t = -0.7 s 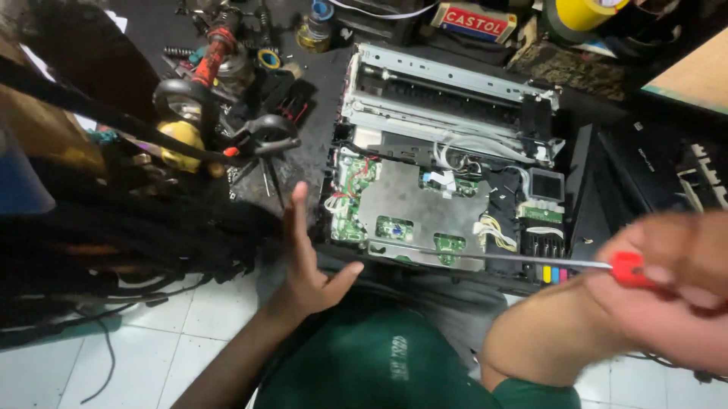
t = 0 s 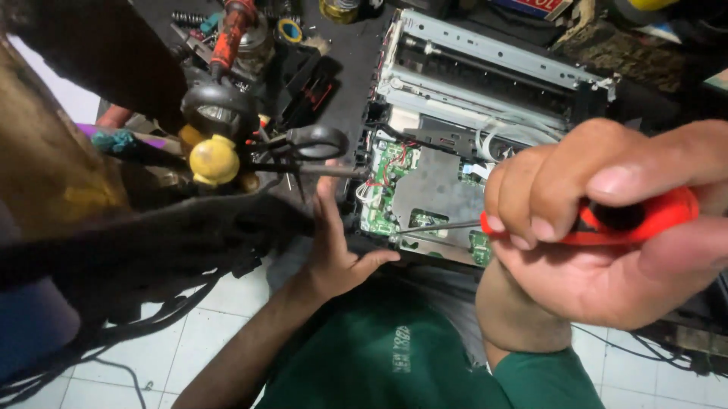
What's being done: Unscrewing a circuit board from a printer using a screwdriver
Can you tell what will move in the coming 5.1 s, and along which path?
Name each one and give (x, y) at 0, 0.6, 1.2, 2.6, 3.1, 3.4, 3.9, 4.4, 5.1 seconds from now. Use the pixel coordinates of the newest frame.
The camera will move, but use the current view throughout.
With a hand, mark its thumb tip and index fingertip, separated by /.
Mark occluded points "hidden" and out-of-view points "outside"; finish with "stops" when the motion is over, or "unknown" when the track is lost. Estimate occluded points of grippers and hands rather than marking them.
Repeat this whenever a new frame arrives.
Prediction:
red-handled screwdriver: (586, 225) (555, 240) (551, 254) (553, 198) (507, 187) (494, 176) (526, 179) (535, 168) (472, 257)
left hand: (399, 252)/(324, 188) (397, 247)/(329, 192) (398, 251)/(350, 187) (436, 228)/(455, 204) (450, 226)/(436, 205) (443, 218)/(420, 206) (431, 218)/(436, 203) (429, 214)/(439, 198) (394, 249)/(391, 219)
right hand: (722, 240)/(601, 199) (672, 257)/(569, 217) (675, 282)/(575, 234) (658, 288)/(580, 180) (586, 243)/(547, 164) (562, 230)/(568, 67) (598, 189)/(528, 126) (633, 193)/(508, 114) (441, 268)/(448, 218)

